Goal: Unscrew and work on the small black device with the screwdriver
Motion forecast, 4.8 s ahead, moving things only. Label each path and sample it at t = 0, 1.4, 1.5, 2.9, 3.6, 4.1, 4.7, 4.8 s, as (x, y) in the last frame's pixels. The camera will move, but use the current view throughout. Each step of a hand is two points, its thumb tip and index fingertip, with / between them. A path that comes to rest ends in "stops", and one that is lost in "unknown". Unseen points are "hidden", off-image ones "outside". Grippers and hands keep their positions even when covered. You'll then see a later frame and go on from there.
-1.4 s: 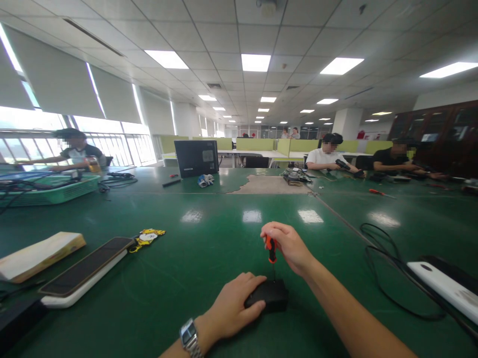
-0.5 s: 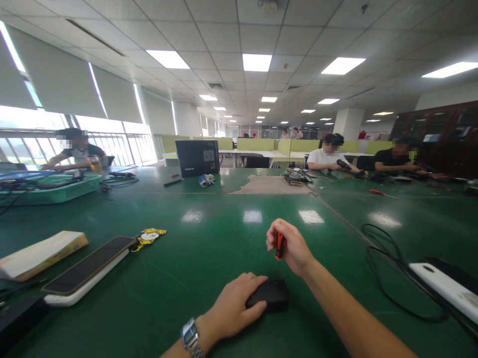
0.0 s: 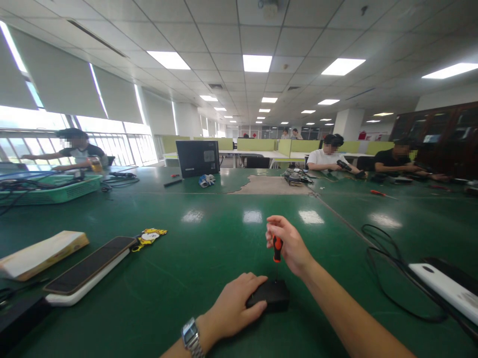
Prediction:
orange and black screwdriver: (277, 252) (279, 250) (278, 249) (274, 261) (271, 265) (269, 265) (269, 271) (269, 271)
right hand: (272, 227)/(270, 222) (273, 224)/(269, 224) (273, 224)/(269, 223) (271, 232)/(269, 239) (261, 243)/(264, 251) (261, 242)/(263, 249) (259, 256)/(258, 249) (260, 256)/(259, 252)

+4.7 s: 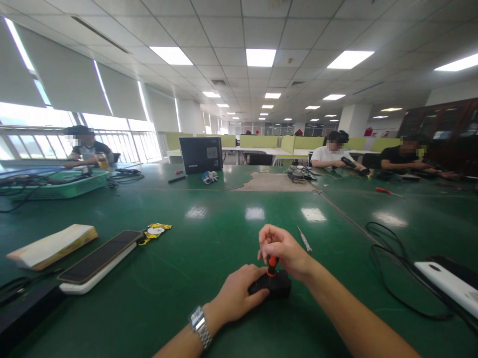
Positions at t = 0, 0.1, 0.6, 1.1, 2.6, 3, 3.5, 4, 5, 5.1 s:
small black rectangular device: (271, 285) (270, 285) (267, 279) (250, 257) (249, 259) (249, 258) (252, 263) stops
orange and black screwdriver: (273, 265) (272, 265) (298, 249) (312, 240) (296, 248) (286, 256) (282, 247) (282, 249) (289, 247) (283, 250)
thin clear tester screwdriver: (304, 239) (304, 239) (298, 242) (295, 244) (279, 252) (273, 254) (270, 248) (270, 251) (276, 252) (271, 253)
left hand: (267, 293)/(269, 275) (266, 293)/(269, 277) (263, 291)/(266, 268) (247, 263)/(249, 247) (247, 263)/(247, 251) (246, 268)/(247, 253) (249, 273)/(250, 257) stops
right hand: (262, 250)/(261, 243) (263, 250)/(262, 246) (286, 221)/(287, 222) (304, 248)/(306, 249) (290, 259)/(290, 255) (283, 262)/(279, 258) (281, 251)/(278, 249) (279, 251)/(276, 250) (283, 249)/(280, 250) (278, 252)/(276, 252)

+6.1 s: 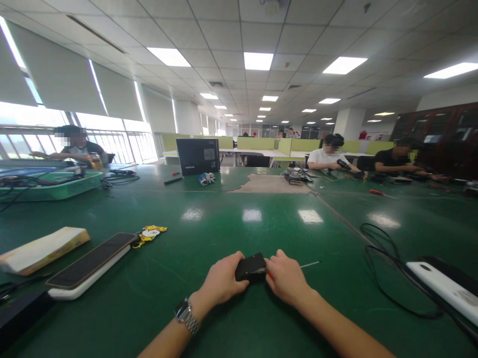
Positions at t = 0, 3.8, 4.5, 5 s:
small black rectangular device: (251, 267) (31, 330) stops
small black rectangular device: (19, 315) (179, 273) (259, 268) (256, 271)
orange and black screwdriver: (288, 270) (321, 259) (297, 271) (294, 270)
thin clear tester screwdriver: (267, 262) (303, 243) (312, 250) (312, 250)
left hand: (246, 282)/(244, 268) (159, 290)/(165, 293) (254, 289)/(264, 270) (251, 289)/(258, 265)
right hand: (269, 272)/(266, 269) (299, 246)/(301, 241) (276, 262)/(283, 272) (275, 264)/(283, 272)

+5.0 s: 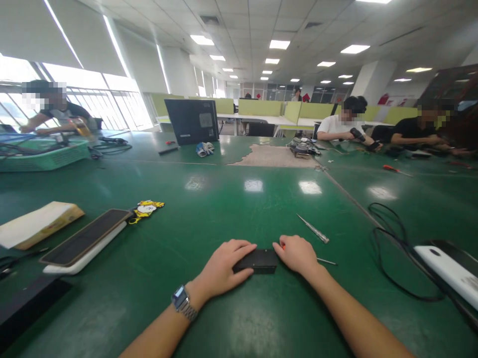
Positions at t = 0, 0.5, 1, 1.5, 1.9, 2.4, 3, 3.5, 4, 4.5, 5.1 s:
orange and black screwdriver: (294, 251) (302, 273) (305, 272) (311, 277) (312, 276) (312, 275) (313, 274) (312, 276) (311, 273) (313, 265) (311, 265)
left hand: (250, 271)/(258, 248) (248, 284)/(246, 244) (248, 276)/(248, 248) (250, 268)/(242, 243) (249, 268)/(240, 244) (248, 275)/(238, 262) (255, 277)/(241, 276) (246, 277)/(242, 280) (247, 275)/(241, 282) (259, 281)/(248, 243) (254, 271)/(250, 244)
right hand: (275, 244)/(283, 251) (285, 269)/(286, 259) (288, 265)/(296, 271) (292, 264)/(294, 268) (292, 263)/(294, 266) (291, 263)/(293, 264) (291, 264)/(293, 265) (292, 263)/(294, 264) (294, 260)/(296, 263) (295, 253)/(295, 251) (292, 254)/(288, 245)

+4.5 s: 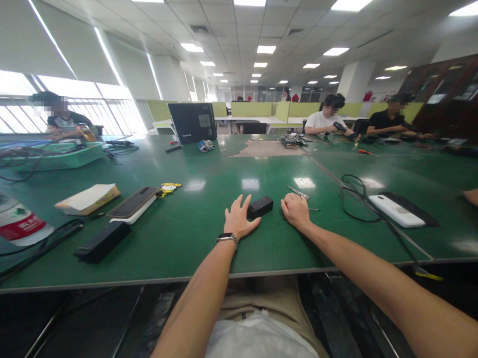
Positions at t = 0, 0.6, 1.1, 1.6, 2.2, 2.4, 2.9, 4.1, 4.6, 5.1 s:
orange and black screwdriver: (296, 209) (295, 211) (297, 212) (285, 167) (269, 183) (275, 177) (272, 179) (267, 181) stops
left hand: (259, 219)/(250, 196) (256, 215)/(251, 199) (252, 221)/(255, 208) (263, 216)/(264, 207) stops
right hand: (283, 202)/(284, 203) (282, 205)/(279, 202) (283, 206)/(281, 207) (285, 137)/(283, 153) (264, 161)/(268, 171) (273, 155)/(274, 165) (270, 158)/(271, 168) (262, 167)/(263, 169) (262, 165)/(263, 167) (262, 170)/(262, 172)

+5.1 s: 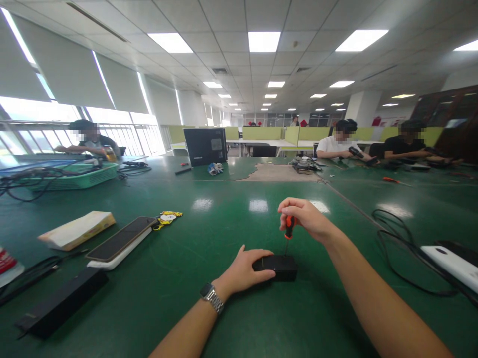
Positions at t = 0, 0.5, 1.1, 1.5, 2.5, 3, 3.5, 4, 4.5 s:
orange and black screwdriver: (289, 227) (289, 226) (291, 226) (290, 225) (283, 240) (282, 241) (278, 238) stops
right hand: (280, 211)/(280, 212) (281, 207)/(279, 208) (283, 209)/(283, 208) (283, 208)/(283, 203) (276, 217)/(276, 220) (274, 218)/(273, 220) (271, 220)/(272, 221) (273, 224)/(270, 229) (269, 222)/(263, 221)

